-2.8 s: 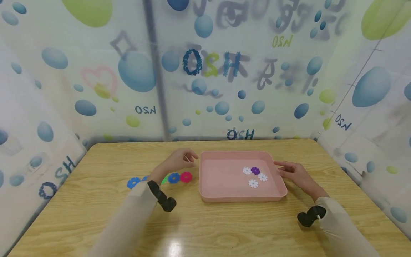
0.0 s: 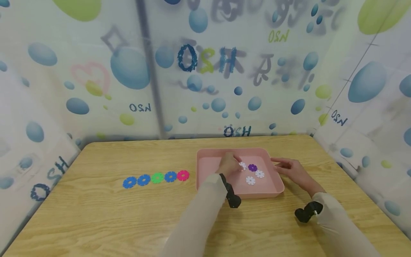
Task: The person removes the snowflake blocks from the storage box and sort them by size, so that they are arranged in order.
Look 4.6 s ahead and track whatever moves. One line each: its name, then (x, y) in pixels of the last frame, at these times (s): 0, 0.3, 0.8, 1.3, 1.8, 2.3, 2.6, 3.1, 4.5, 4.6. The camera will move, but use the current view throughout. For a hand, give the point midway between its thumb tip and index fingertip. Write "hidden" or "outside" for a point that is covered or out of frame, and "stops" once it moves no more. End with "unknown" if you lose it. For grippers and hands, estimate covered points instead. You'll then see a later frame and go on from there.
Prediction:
small white snowflake block: (242, 166) (238, 164) (228, 158) (214, 158) (178, 163) (139, 166) (122, 174) (116, 184) stops
left hand: (238, 165) (234, 161) (225, 155) (210, 155) (173, 161) (136, 164) (118, 173) (111, 182) (142, 164) (151, 163)

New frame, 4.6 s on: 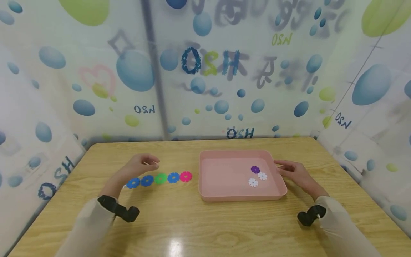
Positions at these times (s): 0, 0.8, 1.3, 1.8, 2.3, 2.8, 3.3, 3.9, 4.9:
small white snowflake block: (253, 182) (253, 182) (253, 182) (253, 182) (253, 182) (254, 183) (253, 182) (251, 179) (223, 166)
left hand: (154, 164) (219, 166) (236, 172) (249, 176) (249, 179) (250, 182) (249, 182) (247, 178) (222, 163)

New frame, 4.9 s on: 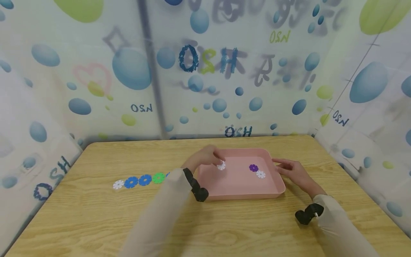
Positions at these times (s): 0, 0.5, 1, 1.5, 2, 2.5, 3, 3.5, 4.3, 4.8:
small white snowflake block: (221, 165) (194, 160) (159, 168) (127, 176) (106, 184) stops
left hand: (220, 162) (192, 158) (158, 164) (125, 173) (102, 181) (102, 182) (102, 183) (114, 170) (191, 158) (221, 162)

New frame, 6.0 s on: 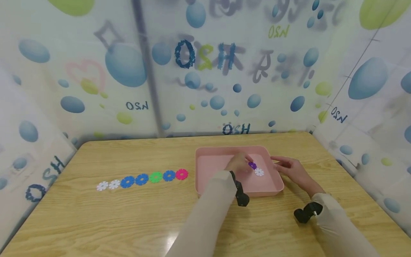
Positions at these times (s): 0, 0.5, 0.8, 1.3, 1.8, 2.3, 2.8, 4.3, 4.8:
small purple snowflake block: (252, 166) (252, 166) (251, 166) (246, 166) (229, 158) (194, 154) (143, 160) (91, 187) (91, 187)
left hand: (249, 167) (248, 167) (247, 167) (243, 164) (226, 156) (190, 152) (139, 157) (85, 184) (86, 184)

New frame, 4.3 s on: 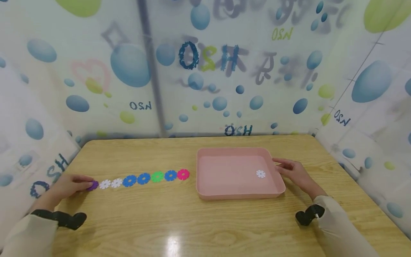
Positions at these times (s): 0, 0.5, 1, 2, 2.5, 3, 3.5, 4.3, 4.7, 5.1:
small white snowflake block: (261, 173) (261, 173) (261, 173) (261, 173) (261, 173) (261, 173) (261, 173) (255, 171) (246, 169) (233, 160)
left hand: (88, 182) (89, 182) (115, 170) (219, 161) (245, 169) (257, 173) (258, 175) (251, 172) (244, 168) (231, 157)

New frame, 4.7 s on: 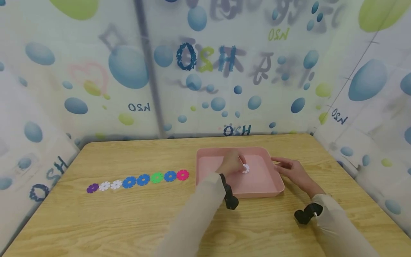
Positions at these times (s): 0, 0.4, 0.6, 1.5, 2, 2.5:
small white snowflake block: (245, 168) (232, 159) (222, 155) (139, 158) (95, 171) (81, 188)
left hand: (243, 167) (229, 157) (218, 153) (135, 156) (92, 169) (74, 185)

